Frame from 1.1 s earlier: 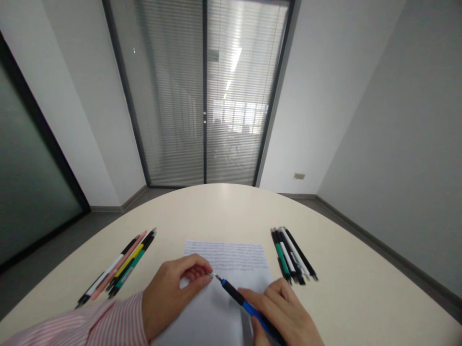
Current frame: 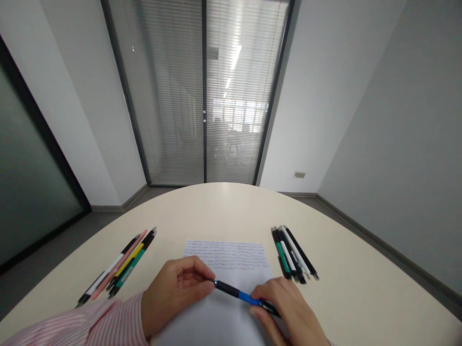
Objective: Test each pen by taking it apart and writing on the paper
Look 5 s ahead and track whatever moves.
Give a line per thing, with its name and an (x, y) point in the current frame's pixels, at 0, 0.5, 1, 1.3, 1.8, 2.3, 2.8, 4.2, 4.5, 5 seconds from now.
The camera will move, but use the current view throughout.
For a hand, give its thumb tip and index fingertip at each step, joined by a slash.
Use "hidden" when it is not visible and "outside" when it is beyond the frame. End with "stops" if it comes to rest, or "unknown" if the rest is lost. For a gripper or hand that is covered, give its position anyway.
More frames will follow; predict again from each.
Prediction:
blue pen with black grip: (249, 299) (251, 299) (251, 302) (250, 301) (254, 311) (253, 305) (259, 294) (273, 254) (287, 273) (284, 261)
silver tip cone of blue pen: (214, 284) (215, 290) (216, 292) (215, 289) (218, 297) (217, 292) (215, 292) (240, 249) (253, 251) hidden
left hand: (215, 289)/(209, 281) (214, 296)/(213, 293) (214, 296)/(214, 292) (214, 297)/(215, 293) (216, 300)/(217, 298) (215, 297)/(216, 295) (213, 299)/(213, 290) (213, 343)/(216, 344) outside/(215, 345) (205, 344)/outside
right hand: (255, 304)/(251, 300) (257, 304)/(251, 306) (256, 304)/(252, 312) (257, 302)/(252, 315) (251, 309)/(251, 308) (253, 307)/(254, 315) (265, 290)/(269, 291) (266, 239)/(254, 253) (253, 252)/(253, 248) (249, 255)/(261, 271)

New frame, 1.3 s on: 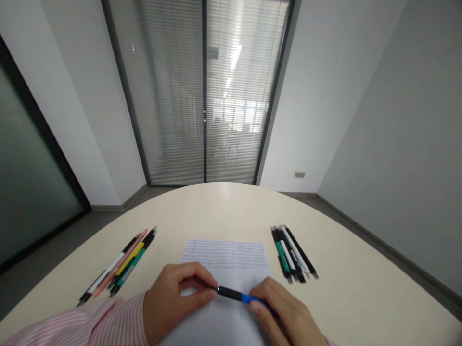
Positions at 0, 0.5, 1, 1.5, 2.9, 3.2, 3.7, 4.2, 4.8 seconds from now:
blue pen with black grip: (250, 300) (254, 310) (253, 304) (260, 293) (273, 254) (287, 273) (284, 260) (282, 260) (280, 259)
silver tip cone of blue pen: (216, 288) (218, 296) (218, 290) (215, 291) (240, 249) (253, 250) hidden hidden hidden
left hand: (214, 296)/(216, 292) (216, 299)/(217, 297) (215, 296)/(216, 294) (214, 297)/(214, 289) (214, 341)/(217, 342) outside/(215, 344) (206, 342)/(215, 344) stops
right hand: (257, 300)/(252, 313) (252, 308)/(251, 307) (254, 305)/(255, 314) (265, 288)/(269, 290) (266, 238)/(254, 252) (253, 252)/(253, 248) (249, 254)/(262, 270) stops

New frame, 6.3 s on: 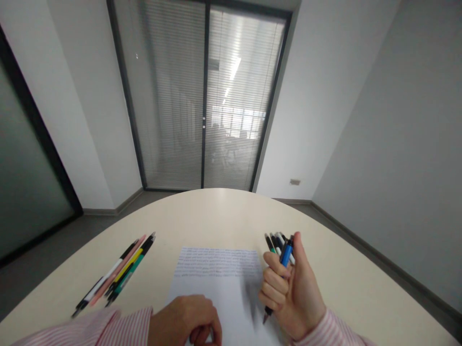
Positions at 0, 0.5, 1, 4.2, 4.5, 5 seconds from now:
blue pen with black grip: (280, 274) (350, 264) hidden (299, 258) stops
green pen with black grip: (131, 272) (131, 272) (131, 272) (234, 287) (241, 289) (237, 286)
silver tip cone of blue pen: (265, 320) (330, 293) hidden hidden hidden hidden
left hand: outside (205, 345)/outside outside (204, 271)/(196, 279) (213, 277)/(200, 294) (207, 290)/(203, 287)
right hand: (295, 235)/(288, 277) (362, 238)/(338, 246) unknown

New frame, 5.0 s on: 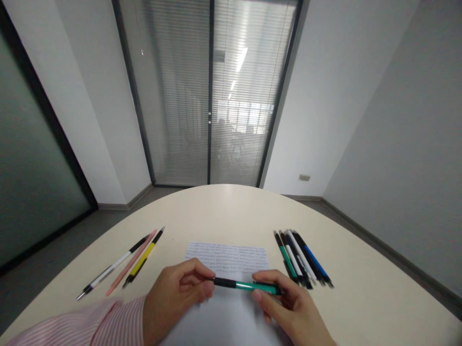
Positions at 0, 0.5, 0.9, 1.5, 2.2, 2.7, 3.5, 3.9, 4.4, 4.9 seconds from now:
green pen with black grip: (247, 285) (249, 291) (248, 290) (249, 287) (249, 286) (251, 284) (252, 281) (252, 285) (256, 281) (259, 277)
ink refill of green pen: hidden hidden hidden hidden hidden hidden (215, 273) (215, 280) (214, 276) (208, 255)
left hand: (215, 287)/(211, 284) (211, 291)/(214, 291) (211, 280)/(212, 304) (208, 281)/(210, 285) (209, 286)/(213, 272) (209, 277)/(207, 278) (203, 284)/(214, 259) (209, 281)/(210, 285) (208, 269)/(197, 276) (182, 243)/(182, 244)
right hand: (253, 291)/(253, 280) (255, 293)/(252, 286) (254, 294)/(251, 288) (255, 289)/(252, 283) (255, 287)/(253, 282) (257, 284)/(254, 280) (259, 282)/(255, 280) (258, 285)/(255, 281) (262, 281)/(259, 276) (267, 277)/(263, 274)

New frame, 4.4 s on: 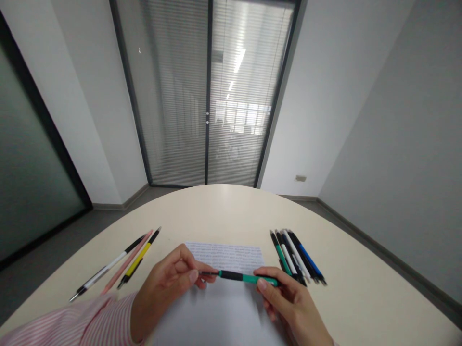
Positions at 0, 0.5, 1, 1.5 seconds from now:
ink refill of green pen: (210, 274) (204, 254) (216, 263) (217, 264)
small pen spring: hidden (183, 244) (187, 259) (213, 288)
left hand: (204, 268)/(193, 275) (179, 242)/(179, 244) (182, 259)/(186, 262) (211, 303)/(219, 303)

